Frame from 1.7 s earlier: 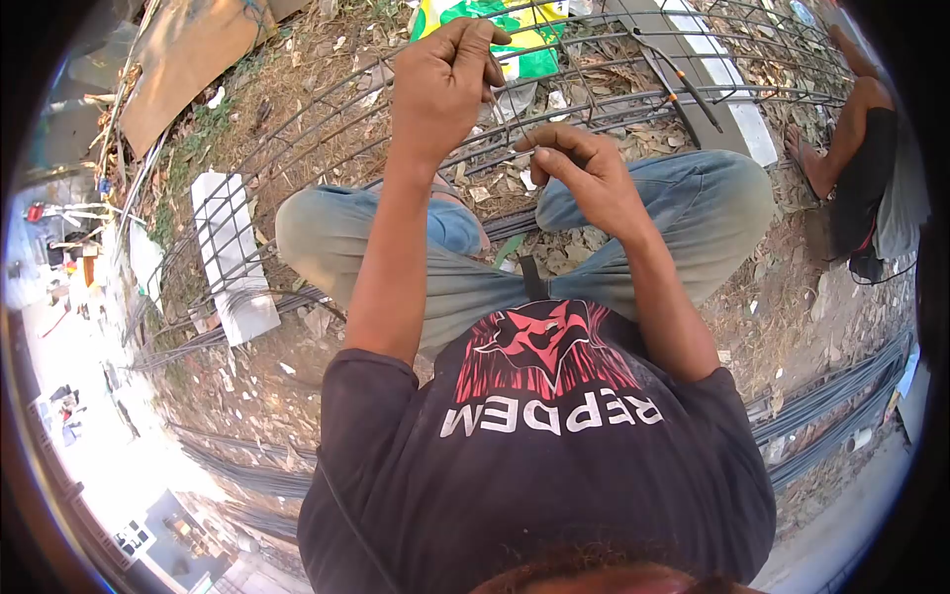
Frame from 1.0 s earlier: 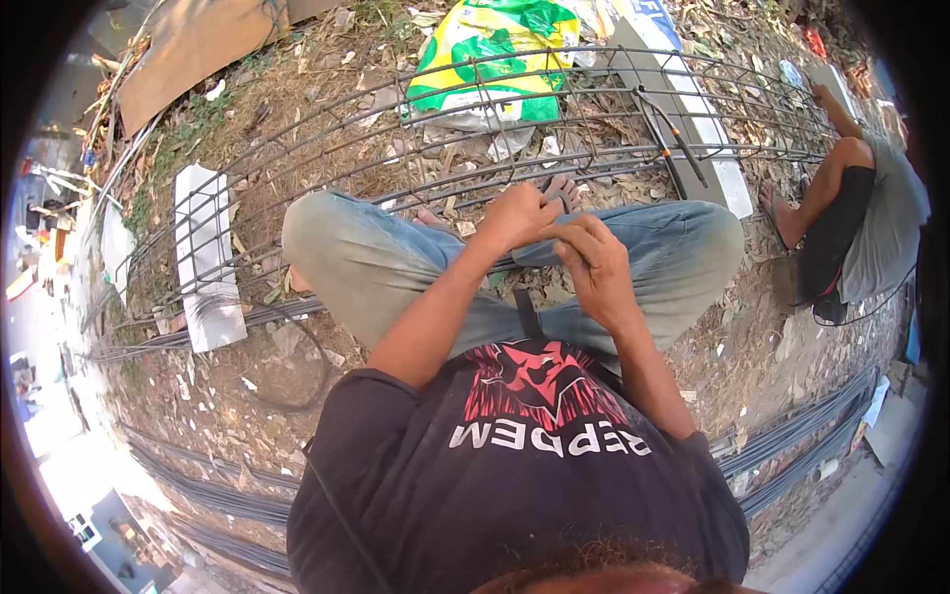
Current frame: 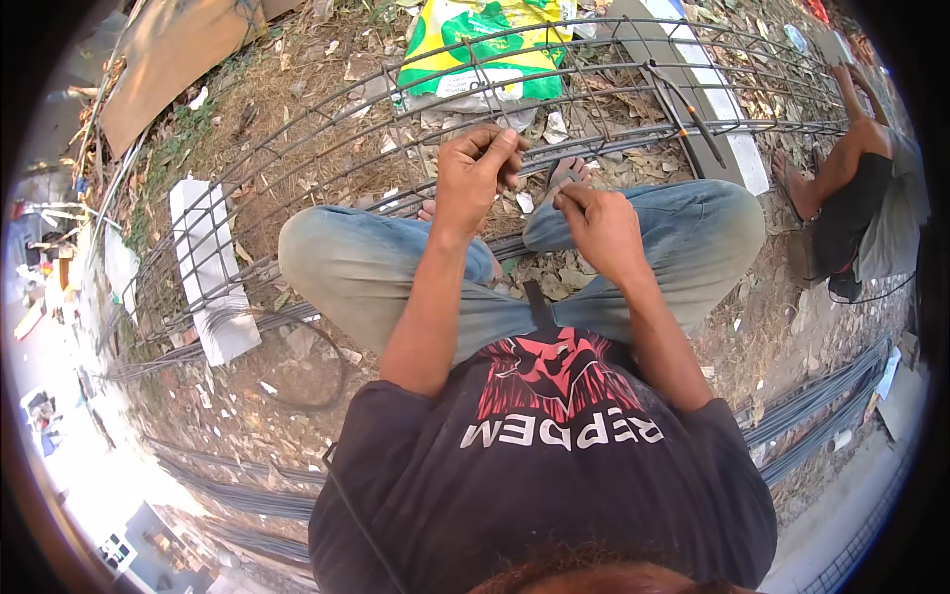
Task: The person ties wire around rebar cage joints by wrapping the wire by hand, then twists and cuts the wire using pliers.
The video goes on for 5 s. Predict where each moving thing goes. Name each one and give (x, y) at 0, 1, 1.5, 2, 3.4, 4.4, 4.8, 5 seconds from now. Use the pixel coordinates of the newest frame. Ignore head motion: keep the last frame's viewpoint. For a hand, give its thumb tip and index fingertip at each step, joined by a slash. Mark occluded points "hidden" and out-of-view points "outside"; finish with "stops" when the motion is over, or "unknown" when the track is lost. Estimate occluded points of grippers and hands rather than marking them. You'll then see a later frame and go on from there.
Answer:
thin piece of tie wire: (537, 169) (538, 168) (458, 47) (466, 49) (469, 45) stops
left hand: (517, 137)/(528, 151) (505, 133)/(511, 152) (429, 20)/(410, 34) (462, 33)/(458, 39) (459, 34)/(454, 38) (464, 35)/(461, 39) stops
right hand: (566, 207)/(565, 205) (595, 214)/(583, 192) (500, 76)/(504, 83) (474, 58)/(481, 62) (493, 59)/(495, 63) (484, 30)/(486, 31) (484, 30)/(482, 32) (491, 59)/(485, 48)

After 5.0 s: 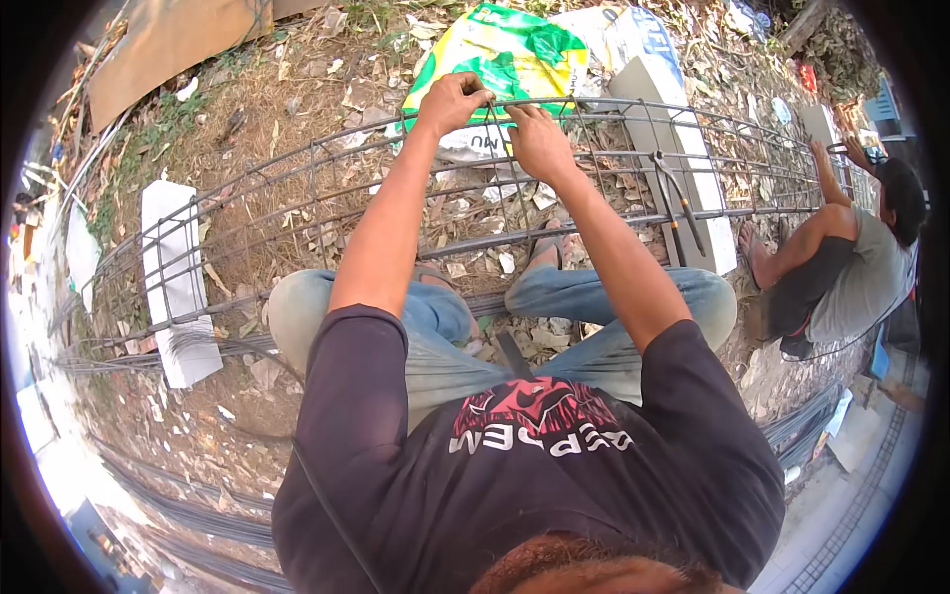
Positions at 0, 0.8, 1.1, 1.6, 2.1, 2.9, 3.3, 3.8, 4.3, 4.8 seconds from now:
metal pliers with black and orange handles: (674, 199) (674, 199) (674, 199) (674, 199) (682, 165) (526, 70) (524, 82) (521, 77) (532, 78) (544, 73)
thin piece of tie wire: (496, 102) (479, 92) (488, 100) (486, 103) (486, 103) (489, 100) (487, 102) hidden hidden hidden
left hand: (492, 97)/(483, 99) (483, 108)/(485, 99) (484, 107)/(486, 98) (480, 114)/(488, 94) (482, 113)/(477, 97) (481, 112)/(481, 103) (481, 111)/(481, 103) (480, 113)/(480, 104) (478, 111)/(480, 102) (560, 71)/(536, 47)
right hand: (512, 128)/(507, 115) (483, 75)/(479, 73) (502, 84)/(509, 85) (673, 195)/(699, 175) (695, 207)/(699, 198) (569, 45)/(525, 38) (557, 88)/(563, 66) (553, 70)/(563, 51) (574, 77)/(569, 56) (569, 44)/(548, 28)

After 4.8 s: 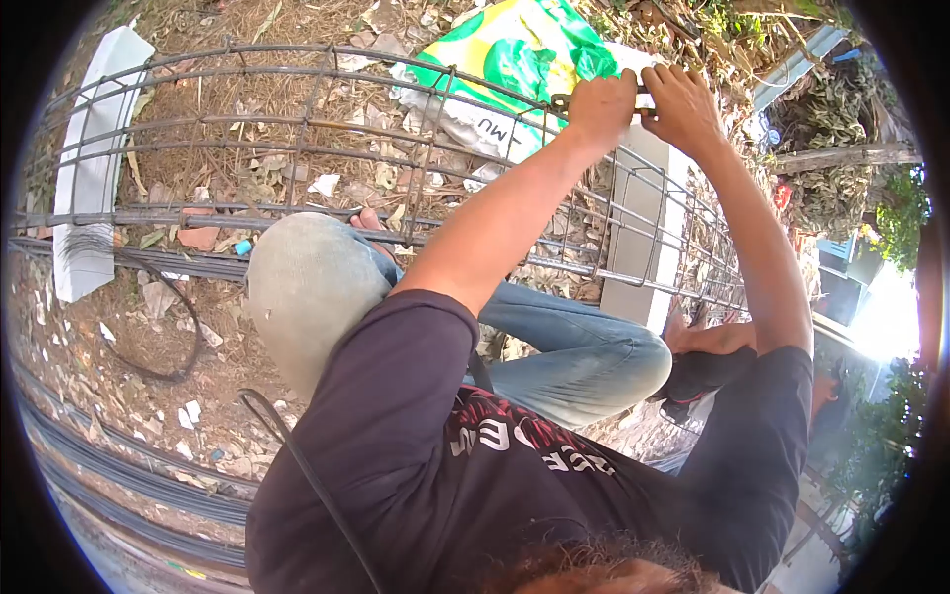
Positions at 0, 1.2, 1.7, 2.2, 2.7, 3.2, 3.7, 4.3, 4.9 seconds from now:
metal pliers with black and orange handles: (606, 105) (602, 98) (602, 96) (603, 107) (600, 101) (601, 104) (602, 138) (621, 118) (655, 233)
thin piece of tie wire: hidden hidden hidden hidden hidden hidden hidden (593, 113) (557, 63)
left hand: (627, 117)/(620, 82) (634, 101)/(625, 75) (642, 119)/(626, 108) (639, 119)/(635, 112) (643, 105)/(632, 91) (637, 105)/(626, 88) (615, 168)/(623, 152) (619, 114)/(612, 113) (563, 44)/(567, 54)
right hand: (656, 103)/(649, 78) (662, 86)/(652, 67) (664, 76)/(650, 45) (668, 133)/(666, 111) (668, 113)/(671, 104) (664, 104)/(660, 97) (648, 179)/(641, 172) (652, 131)/(657, 116) (658, 306)/(654, 276)

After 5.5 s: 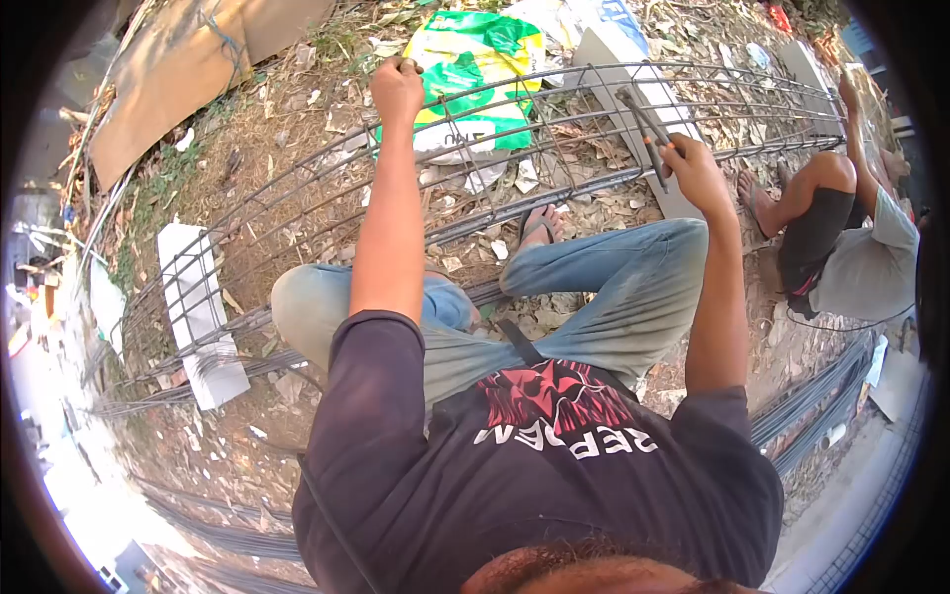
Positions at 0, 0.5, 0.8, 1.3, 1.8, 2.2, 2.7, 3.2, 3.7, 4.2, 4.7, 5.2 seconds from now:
thin piece of tie wire: (416, 68) (504, 112) (521, 167) (491, 181) (477, 172) (465, 157) (465, 153) (465, 128) (466, 135) (470, 139) (477, 141) (464, 122)
left hand: (412, 61)/(414, 62) (507, 113)/(496, 111) (505, 165)/(499, 159) (459, 161)/(449, 134) (461, 148)/(458, 156) (447, 142)/(431, 151) (454, 137)/(452, 140) (456, 135)/(452, 138) (468, 139)/(458, 143) (465, 140)/(457, 144) (466, 137)/(453, 142) (455, 135)/(447, 147)
right hand: (661, 149)/(664, 156) (618, 112)/(625, 80) (540, 171)/(539, 162) (533, 212)/(525, 203) (514, 199)/(496, 204) (483, 177)/(480, 180) (476, 167)/(474, 166) (485, 118)/(487, 117) (474, 132)/(478, 117) (486, 147)/(475, 137) (501, 154)/(497, 139) (496, 118)/(493, 116)

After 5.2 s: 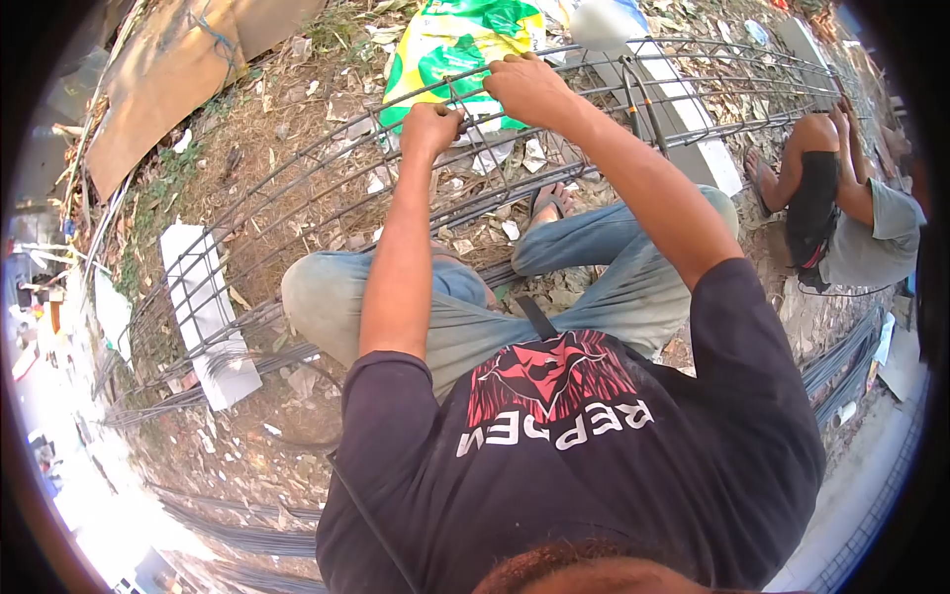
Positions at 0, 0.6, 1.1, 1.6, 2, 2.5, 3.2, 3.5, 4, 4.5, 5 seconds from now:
thin piece of tie wire: (471, 101) (496, 111) (547, 176) (493, 215) (497, 201) (497, 201) (501, 195) (504, 195) (507, 191) (498, 186) (509, 173)
left hand: (461, 114)/(454, 127) (465, 78)/(476, 95) (537, 179)/(535, 171) (466, 177)/(450, 164) (486, 178)/(472, 190) (492, 183)/(480, 190) (504, 180)/(489, 181) (503, 178)/(491, 179) (501, 178)/(487, 180) (503, 177)/(488, 184) (509, 183)/(492, 184)
right hand: (504, 95)/(500, 93) (531, 122)/(518, 125) (567, 192)/(555, 195) (525, 270)/(511, 267) (507, 228)/(499, 227) (514, 228)/(500, 223) (504, 222)/(492, 222) (507, 219)/(506, 221) (511, 221)/(516, 205) (515, 199)/(522, 199) (514, 167)/(517, 160)

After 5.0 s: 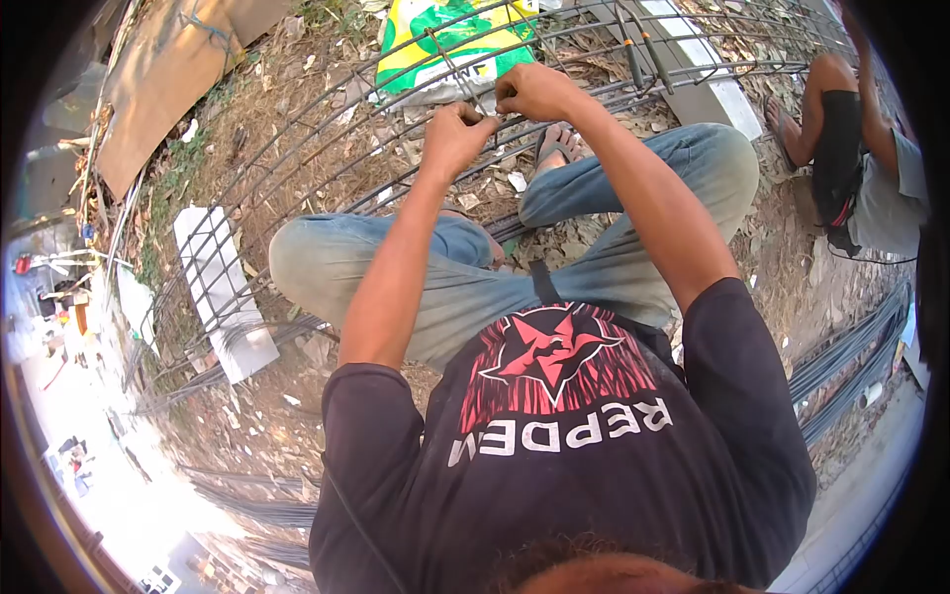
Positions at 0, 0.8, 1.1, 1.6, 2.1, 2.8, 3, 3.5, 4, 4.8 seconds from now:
thin piece of tie wire: (497, 114) (492, 123) (484, 116) (501, 134) (499, 146) (481, 127) (478, 132) (486, 130) (469, 105) (487, 119)
left hand: (497, 123)/(481, 127) (493, 132)/(479, 134) (490, 130)/(477, 133) (493, 130)/(480, 135) (491, 135)/(480, 136) (484, 138)/(480, 134) (477, 137)/(479, 133) (484, 118)/(474, 122) (464, 69)/(461, 112) (491, 113)/(464, 140)
right hand: (502, 108)/(506, 101) (496, 121)/(499, 115) (493, 106)/(492, 87) (507, 160)/(505, 138) (512, 153)/(514, 154) (484, 116)/(487, 112) (485, 134)/(485, 123) (495, 138)/(500, 132) (497, 134)/(496, 125) (599, 51)/(638, 27)

